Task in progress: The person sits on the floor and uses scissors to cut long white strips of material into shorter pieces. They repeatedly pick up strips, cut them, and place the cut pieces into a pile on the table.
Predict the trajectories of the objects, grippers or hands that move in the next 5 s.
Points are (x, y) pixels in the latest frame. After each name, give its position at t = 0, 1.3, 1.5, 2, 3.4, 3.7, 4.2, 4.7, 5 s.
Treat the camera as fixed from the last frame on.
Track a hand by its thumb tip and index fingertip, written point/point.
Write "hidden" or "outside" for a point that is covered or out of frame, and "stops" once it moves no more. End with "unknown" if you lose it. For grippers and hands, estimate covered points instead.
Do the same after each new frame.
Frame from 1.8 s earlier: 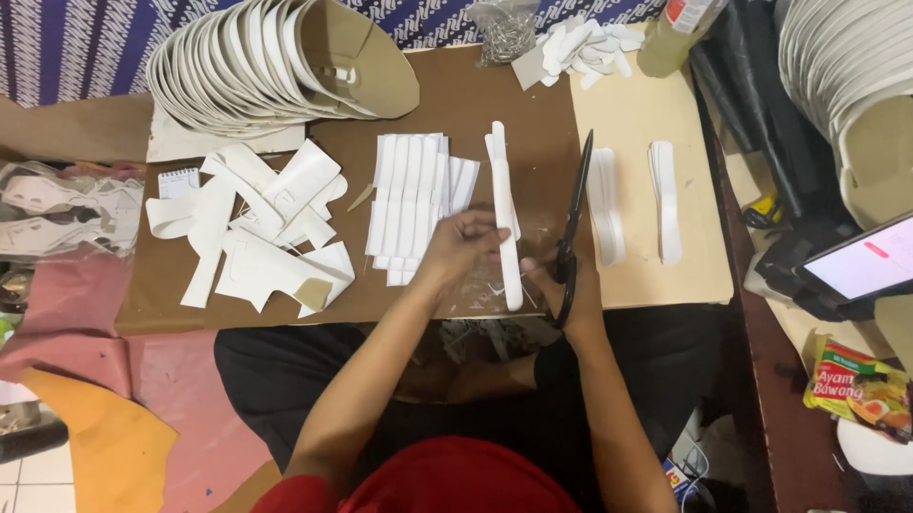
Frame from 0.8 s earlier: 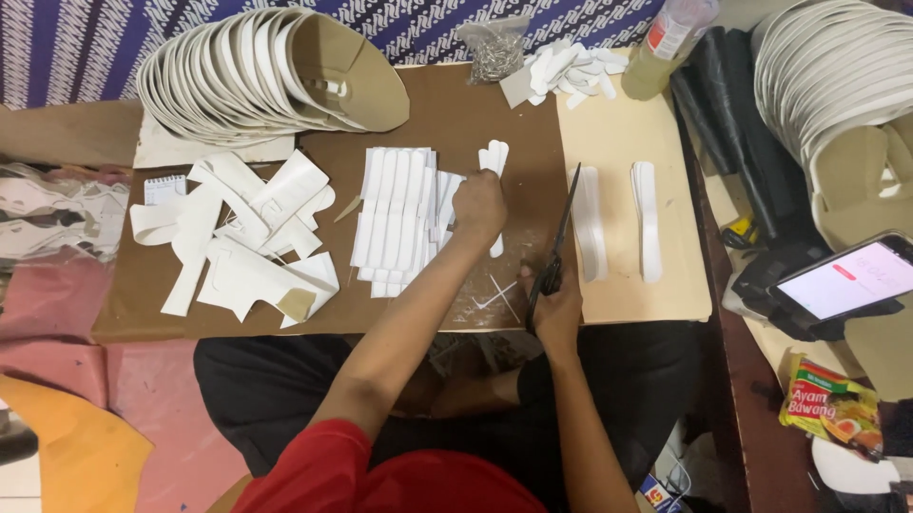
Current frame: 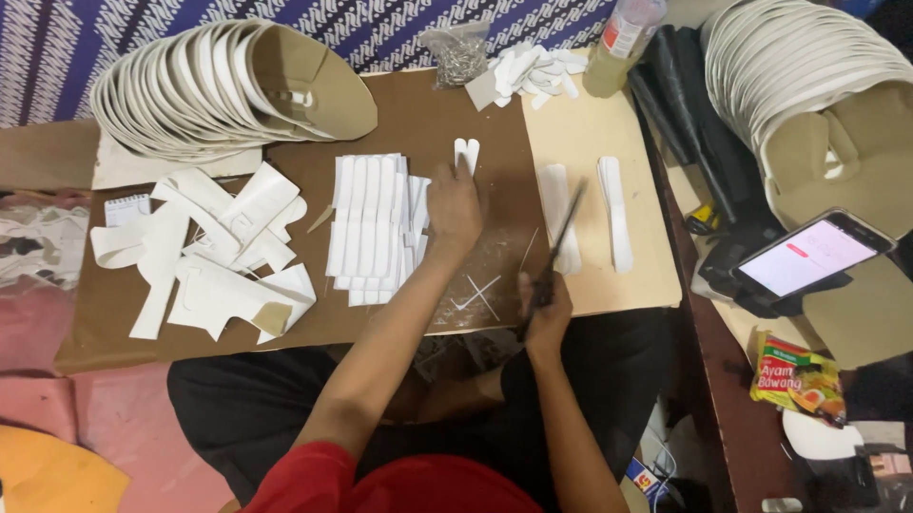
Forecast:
large black scissors: (551, 264) (546, 304) (550, 295) (565, 261) (490, 256) stops
white rounded strip: (462, 160) (463, 194) (463, 194) (463, 194) (469, 204) (456, 216) (467, 215) (462, 207) (457, 176)
white rounded strip: (472, 157) (472, 157) (472, 157) (472, 157) (475, 213) (464, 236) (480, 215) (457, 194) (470, 213)
left hand: (478, 185)/(458, 158) (486, 297)/(490, 288) (474, 293)/(482, 287) (452, 366)/(461, 353) (494, 216)/(494, 197) (462, 216)/(472, 205) (471, 206)/(484, 203) (463, 182)/(461, 175) (455, 173)/(453, 188)
right hand: (522, 274)/(529, 287) (533, 277)/(546, 293) (536, 278)/(547, 294) (557, 253)/(579, 256) (473, 205)/(504, 204) (479, 195)/(495, 199) (522, 195)/(516, 202) (540, 200)/(553, 195) (559, 209)/(570, 200)

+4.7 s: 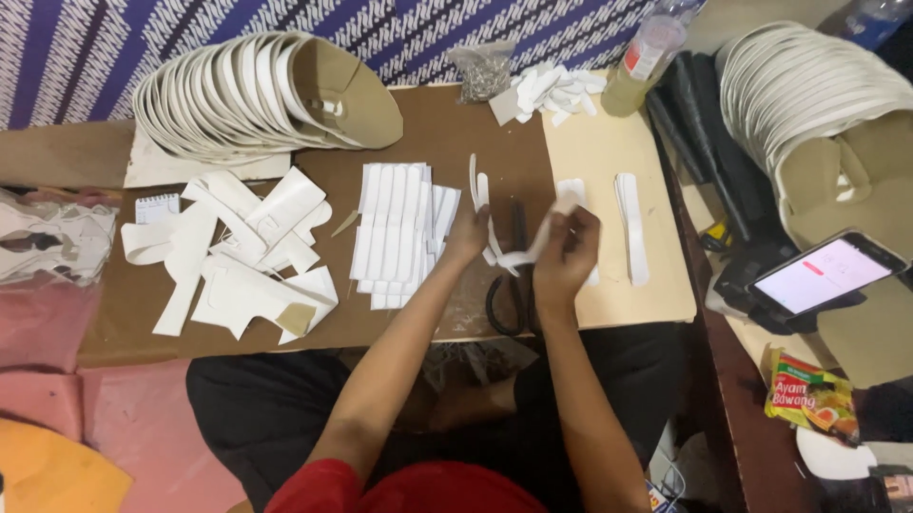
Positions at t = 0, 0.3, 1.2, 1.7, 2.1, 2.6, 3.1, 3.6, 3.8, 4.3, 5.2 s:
white rounded strip: (482, 221) (478, 191) (506, 285) (490, 266) (480, 274) (549, 272) (569, 221) (577, 212) (574, 210) (577, 217) (577, 217)
white rounded strip: (484, 207) (493, 227) (493, 221) (493, 221) (493, 221) (493, 221) (493, 221) (493, 221) (493, 221) (491, 229) (513, 205)
left hand: (487, 196)/(483, 190) (478, 188)/(474, 203) (495, 255)/(499, 244) (493, 250)/(487, 252) (467, 246)/(487, 249) (558, 250)/(548, 246) (574, 204)/(561, 204) (559, 214)/(552, 207) (554, 209)/(552, 204) (496, 220)/(482, 204) (509, 174)/(501, 182)
right hand: (563, 215)/(576, 211) (582, 225)/(593, 216) (505, 255)/(517, 256) (495, 263)/(513, 263) (483, 297)/(482, 316) (551, 296)/(550, 296) (572, 249)/(584, 246) (569, 239)/(591, 228) (567, 234)/(581, 225) (575, 236)/(596, 224) (535, 286)/(545, 252)

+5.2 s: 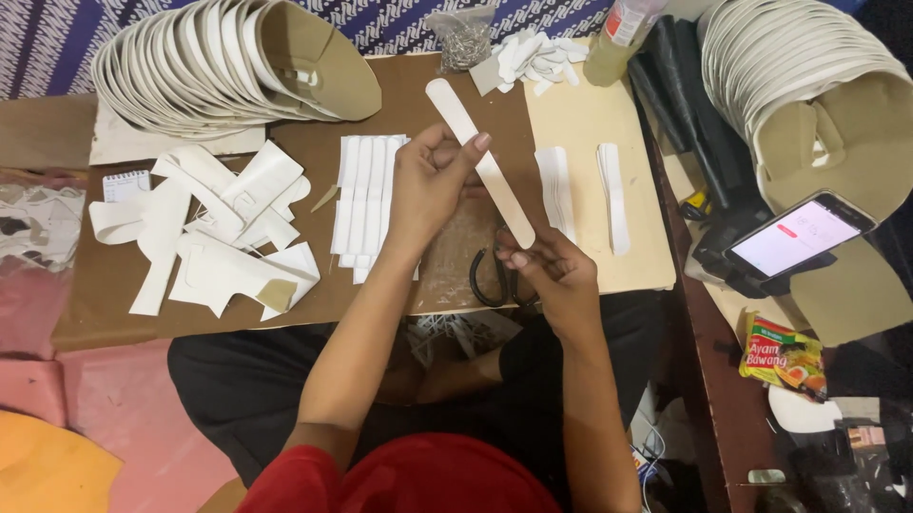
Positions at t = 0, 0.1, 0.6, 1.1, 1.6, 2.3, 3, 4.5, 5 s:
large black scissors: (499, 249) (499, 249) (499, 249) (499, 249) (499, 249) (499, 249) (499, 249) (499, 249) (438, 266)
white rounded strip: (556, 194) (556, 194) (556, 194) (556, 194) (556, 194) (552, 190) (561, 179) (600, 195) (606, 208)
white rounded strip: (481, 162) (478, 161) (512, 181) (613, 204) (628, 179) (611, 182) (611, 182) hidden hidden
white sheet of joined strips: (365, 195) (365, 195) (365, 195) (365, 195) (365, 195) (365, 195) (365, 195) (365, 195) (377, 211)
left hand: (484, 139)/(477, 149) (484, 133)/(477, 145) (523, 165)/(513, 170) (607, 185)/(596, 179) (619, 158)/(613, 157) (536, 174)/(532, 173) (560, 151)/(551, 149) (469, 229)/(452, 207) (368, 224)/(338, 207)
right hand: (513, 256)/(523, 221) (511, 263)/(525, 228) (523, 249)/(527, 234) (614, 235)/(622, 235) (630, 205)/(636, 206) (546, 215)/(552, 213) (567, 203)/(571, 201) (594, 215)/(634, 193) (485, 270)/(516, 258)

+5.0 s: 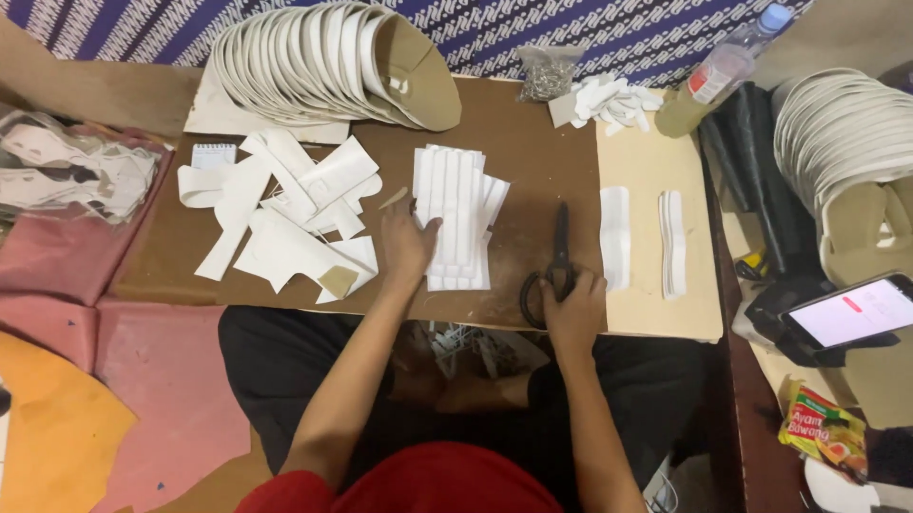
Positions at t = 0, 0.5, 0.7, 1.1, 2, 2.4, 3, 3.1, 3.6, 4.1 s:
large black scissors: (559, 265) (561, 263) (575, 266) (567, 285) (622, 299) (592, 294) (533, 354) (519, 367) (514, 359) (530, 368)
white sheet of joined strips: (447, 208) (448, 194) (403, 163) (488, 282) (521, 264) (526, 246) (445, 202) (437, 206) (456, 214) (487, 203)
left hand: (439, 218)/(412, 198) (429, 204)/(416, 205) (390, 179)/(373, 167) (470, 287)/(454, 253) (510, 283)/(515, 255) (517, 294)/(514, 263) (483, 255)/(457, 218) (488, 257)/(460, 219) (497, 269)/(471, 228) (494, 253)/(492, 221)
right hand: (542, 282)/(575, 276) (549, 280)/(579, 278) (562, 286)/(584, 279) (545, 295)/(539, 305) (573, 309)/(592, 312) (516, 328)/(559, 322) (520, 412)/(512, 366) (520, 431)/(489, 383) (521, 426)/(490, 380) (554, 430)/(499, 404)

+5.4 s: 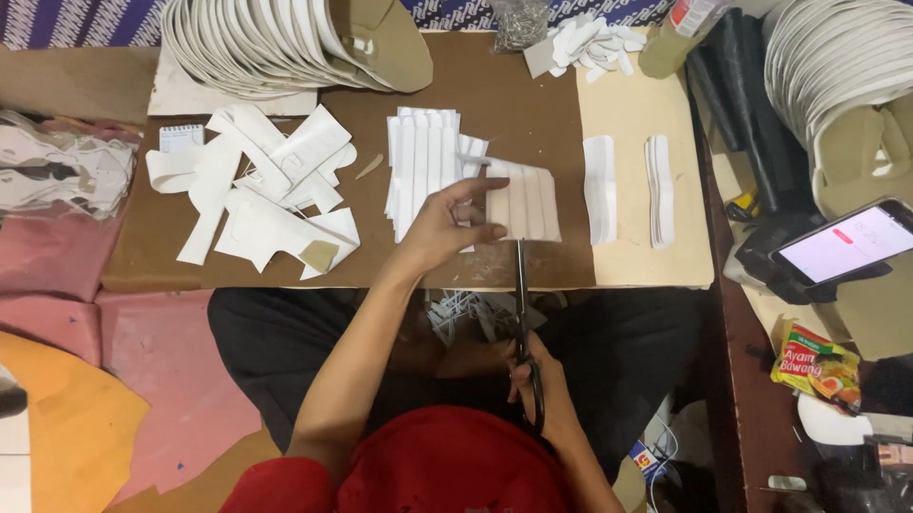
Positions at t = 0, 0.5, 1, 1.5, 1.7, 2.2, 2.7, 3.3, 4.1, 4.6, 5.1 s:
large black scissors: (522, 331) (527, 315) (521, 302) (534, 292) (519, 306) (522, 306) (521, 303) (522, 302) (522, 300) (521, 301) (520, 314)
white sheet of joined strips: (516, 200) (535, 216) (534, 216) (561, 173) (530, 209) (531, 210) (530, 209) (531, 210) (531, 210) (530, 211) (528, 230)
left hand: (506, 233)/(506, 184) (520, 253)/(519, 207) (521, 254)/(517, 219) (534, 226)/(533, 181) (513, 256)/(513, 224) (517, 254)/(511, 232) (518, 255)/(509, 232) (517, 257)/(509, 233) (519, 256)/(508, 232) (517, 258)/(508, 233) (516, 271)/(510, 245)
right hand: (523, 371)/(502, 355) (523, 337)/(508, 342) (528, 308)/(503, 338) (522, 301)/(519, 319) (518, 314)/(504, 341) (528, 311)/(504, 347) (523, 307)/(504, 341) (530, 308)/(504, 345) (525, 303)/(505, 322) (526, 302)/(506, 349) (524, 318)/(504, 351)

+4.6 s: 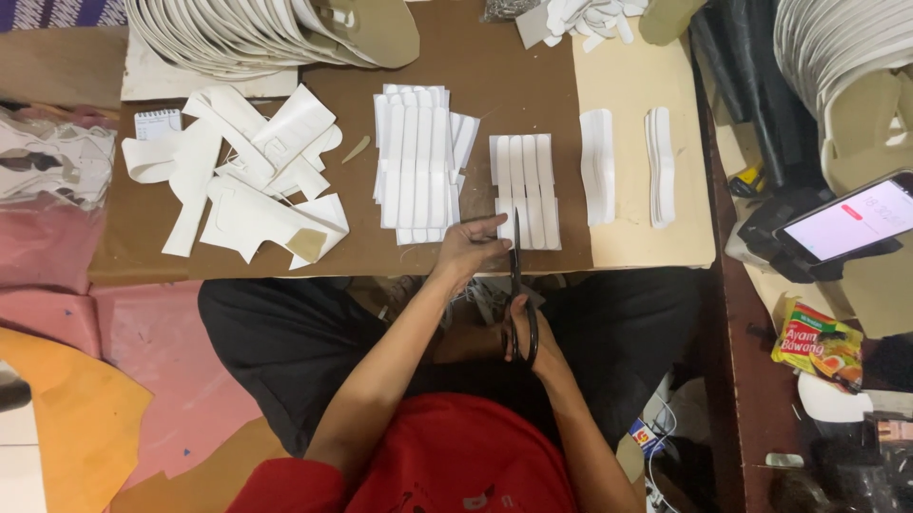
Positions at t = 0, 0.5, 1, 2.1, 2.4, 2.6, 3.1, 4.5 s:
white sheet of joined strips: (525, 192) (522, 213) (522, 218) (519, 233) (519, 234) (518, 236) (519, 236) (521, 246)
right hand: (521, 288)/(502, 334) (520, 304)/(501, 337) (517, 305)/(500, 345) (513, 305)/(501, 345) (512, 299)/(499, 343) (512, 293)/(497, 337) (513, 292)/(496, 334) (515, 284)/(500, 330)

